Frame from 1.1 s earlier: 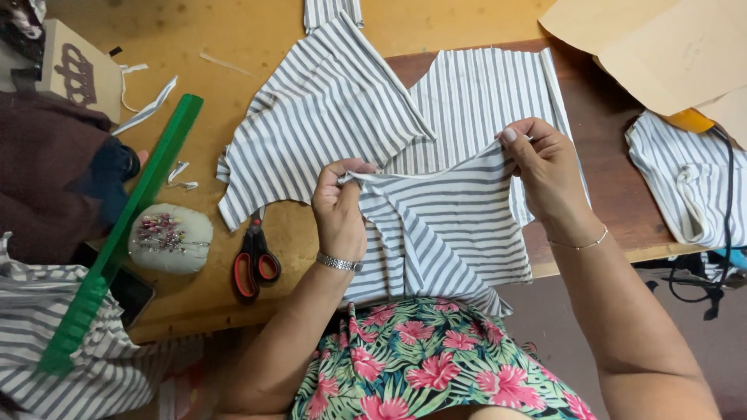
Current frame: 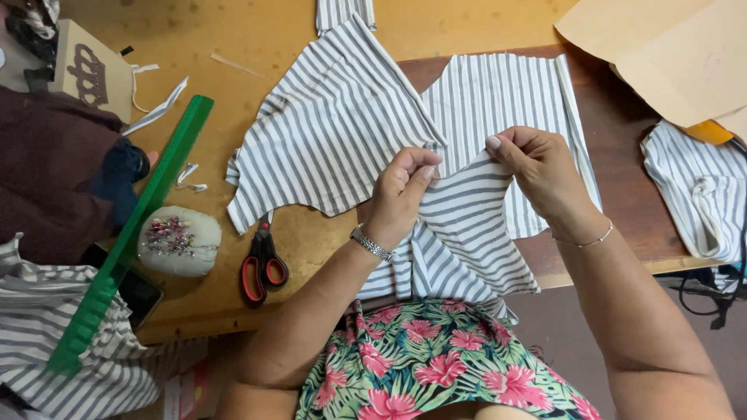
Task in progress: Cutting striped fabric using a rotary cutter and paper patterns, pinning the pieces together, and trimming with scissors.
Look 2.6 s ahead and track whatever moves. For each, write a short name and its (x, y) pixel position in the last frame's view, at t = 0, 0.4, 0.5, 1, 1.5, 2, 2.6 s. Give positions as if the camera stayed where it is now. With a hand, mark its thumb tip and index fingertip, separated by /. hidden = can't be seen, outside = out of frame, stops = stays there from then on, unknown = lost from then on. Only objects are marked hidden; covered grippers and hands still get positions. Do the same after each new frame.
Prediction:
grey and white striped fabric piece: (455, 239) (453, 242) (452, 243) (449, 240) (439, 244) (442, 248) (443, 253)
left hand: (430, 166)/(440, 160) (462, 165)/(465, 173) (459, 162)/(454, 185) (450, 144)/(434, 174) (441, 143)/(442, 152) (429, 147)/(426, 170) (429, 181)/(449, 172)
right hand: (491, 136)/(486, 154) (499, 141)/(502, 141) (518, 173)/(522, 179) (488, 295)/(488, 291) (444, 294)/(454, 294) (538, 243)/(550, 216) (490, 212)/(501, 172)

